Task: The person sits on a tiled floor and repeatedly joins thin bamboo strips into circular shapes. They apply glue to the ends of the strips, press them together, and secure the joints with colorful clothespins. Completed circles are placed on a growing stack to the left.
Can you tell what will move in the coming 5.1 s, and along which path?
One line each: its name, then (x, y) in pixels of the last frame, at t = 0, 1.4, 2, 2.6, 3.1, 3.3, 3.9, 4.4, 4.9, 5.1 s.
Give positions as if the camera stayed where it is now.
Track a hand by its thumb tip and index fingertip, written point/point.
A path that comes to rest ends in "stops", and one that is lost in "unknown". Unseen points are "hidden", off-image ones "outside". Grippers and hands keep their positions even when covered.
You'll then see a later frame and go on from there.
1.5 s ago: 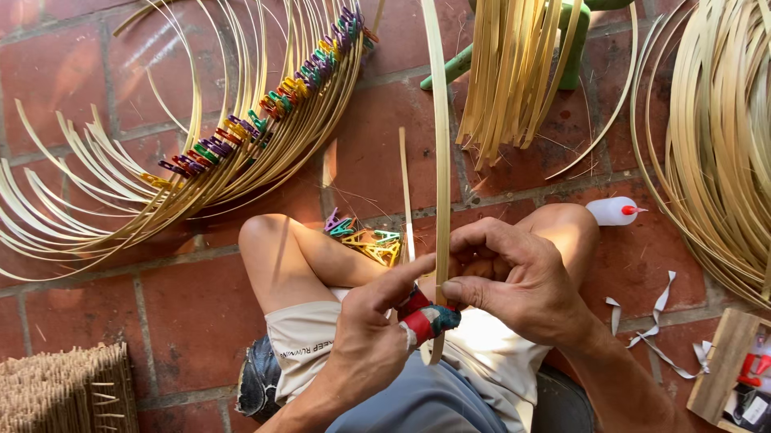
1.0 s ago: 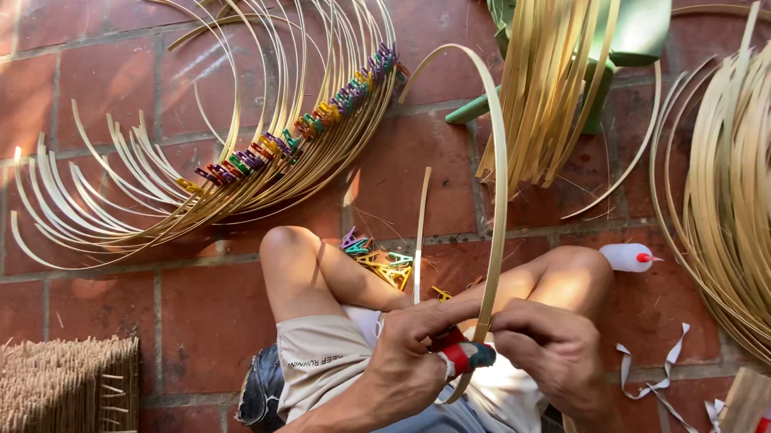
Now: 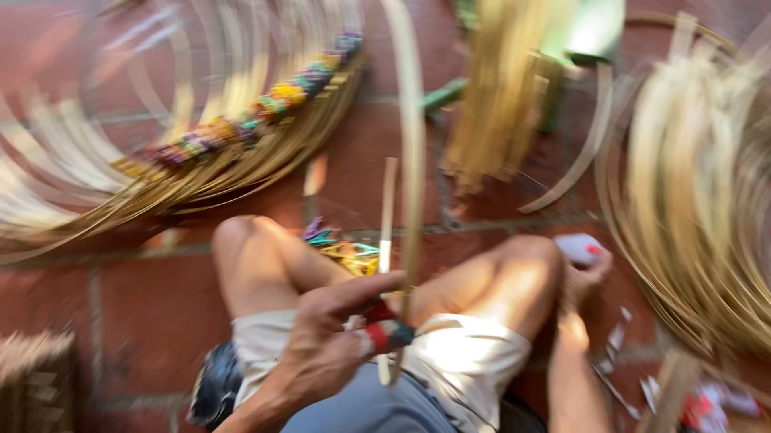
white glue bottle with red nozzle: (579, 249) (523, 331) (519, 317) (584, 266) (576, 266) stops
curved bamboo strip: (412, 132) (432, 155) (436, 147) (341, 166) (341, 162) (332, 149) (362, 167) (347, 153) (407, 137) (425, 142)
curved bamboo strip: (385, 241) (345, 249) (343, 246) (351, 199) (356, 238) (348, 213) (341, 246) (356, 190) (322, 257) (326, 259)
yellow clothespin: (401, 284) (401, 284) (401, 284) (401, 284) (395, 268) (393, 262) (371, 325) (334, 327) (365, 351) (381, 356)
green clothespin: hidden hidden hidden hidden hidden hidden hidden hidden (411, 176) (366, 246)
left hand: (399, 337)/(404, 282) (415, 345)/(436, 281) (407, 344)/(427, 281) (327, 348)/(333, 287) (331, 350)/(337, 301) (334, 347)/(336, 298) (347, 363)/(357, 310) (310, 358)/(321, 307) (340, 369)/(366, 334) (356, 374)/(364, 349)
right hand: (561, 241)/(609, 237) (554, 365)/(533, 302) (547, 338)/(548, 276) (570, 259)/(606, 258) (404, 289)/(408, 290) (397, 270)/(409, 262) (418, 338)/(419, 302) (364, 250)/(366, 249) (426, 176)/(433, 163) (426, 237)/(410, 185)

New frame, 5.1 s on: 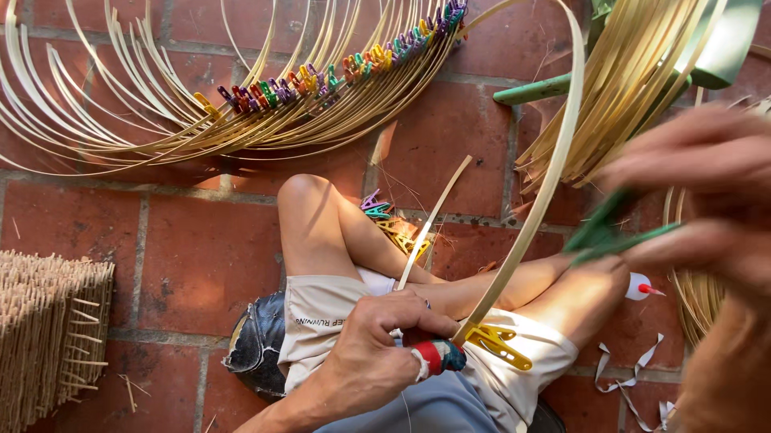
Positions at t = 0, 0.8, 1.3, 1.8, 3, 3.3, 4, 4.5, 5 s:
curved bamboo strip: (567, 132) (486, 84) outside outside hidden hidden hidden hidden hidden
curved bamboo strip: (423, 235) (408, 223) outside hidden hidden hidden hidden hidden hidden
yellow clothespin: (495, 344) (384, 327) outside hidden (206, 107) stops
green clothespin: (608, 235) (379, 287) (243, 167) (154, 88) (187, 102) stops
curved bamboo strip: hidden hidden hidden hidden (489, 219) (387, 245) (495, 188) (448, 189) (444, 190)
curved bamboo strip: hidden hidden hidden hidden hidden hidden (724, 30) (534, 51) (534, 50)
left hand: (443, 356)/(454, 332) (399, 314)/(411, 290) outside (157, 93)/(157, 98) (331, 38)/(354, 25) outside (429, 212)/(450, 173) (437, 259)/(439, 221) (420, 256)/(428, 223)
right hand: (604, 234)/(595, 176) (645, 161)/(615, 151) (535, 238)/(536, 231) (513, 250)/(520, 240) (502, 221)/(502, 212) (461, 235)/(466, 222) (635, 139)/(636, 135) (498, 160)/(497, 143) (474, 174)/(476, 155)

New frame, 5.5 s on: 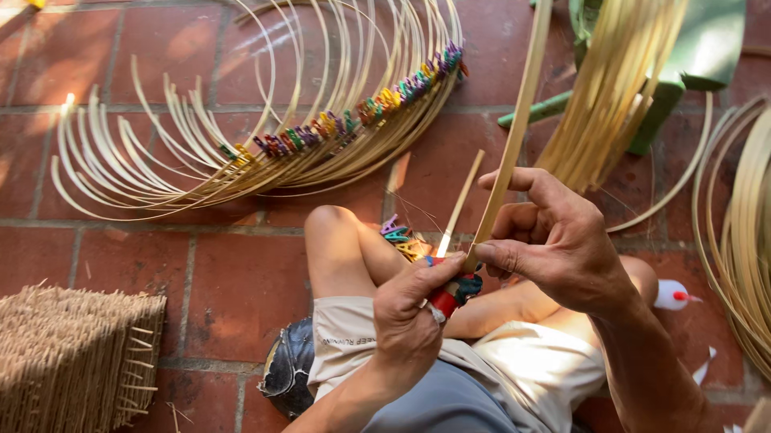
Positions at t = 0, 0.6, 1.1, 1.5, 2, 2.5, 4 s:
white glue bottle with red nozzle: (671, 295) (671, 295) (652, 300) (705, 264) (657, 298) (668, 312) (671, 269)
curved bamboo strip: (453, 223) (501, 232) (500, 238) (478, 233) (463, 223) (453, 226) (474, 199)
curved bamboo strip: (524, 102) (493, 161) (489, 159) (521, 160) (539, 147) (550, 141) (466, 154)
left hand: (461, 283)/(465, 255) (479, 363)/(487, 302) (481, 344)/(482, 284) (504, 337)/(505, 280) (515, 324)/(524, 262) (522, 323)/(538, 260) (447, 332)/(453, 289)
right hand: (486, 254)/(486, 185) (500, 331)/(496, 249) (639, 300)/(687, 310) (665, 269)/(724, 255) (652, 341)/(648, 267) (666, 356)/(638, 280) (433, 274)/(432, 272)

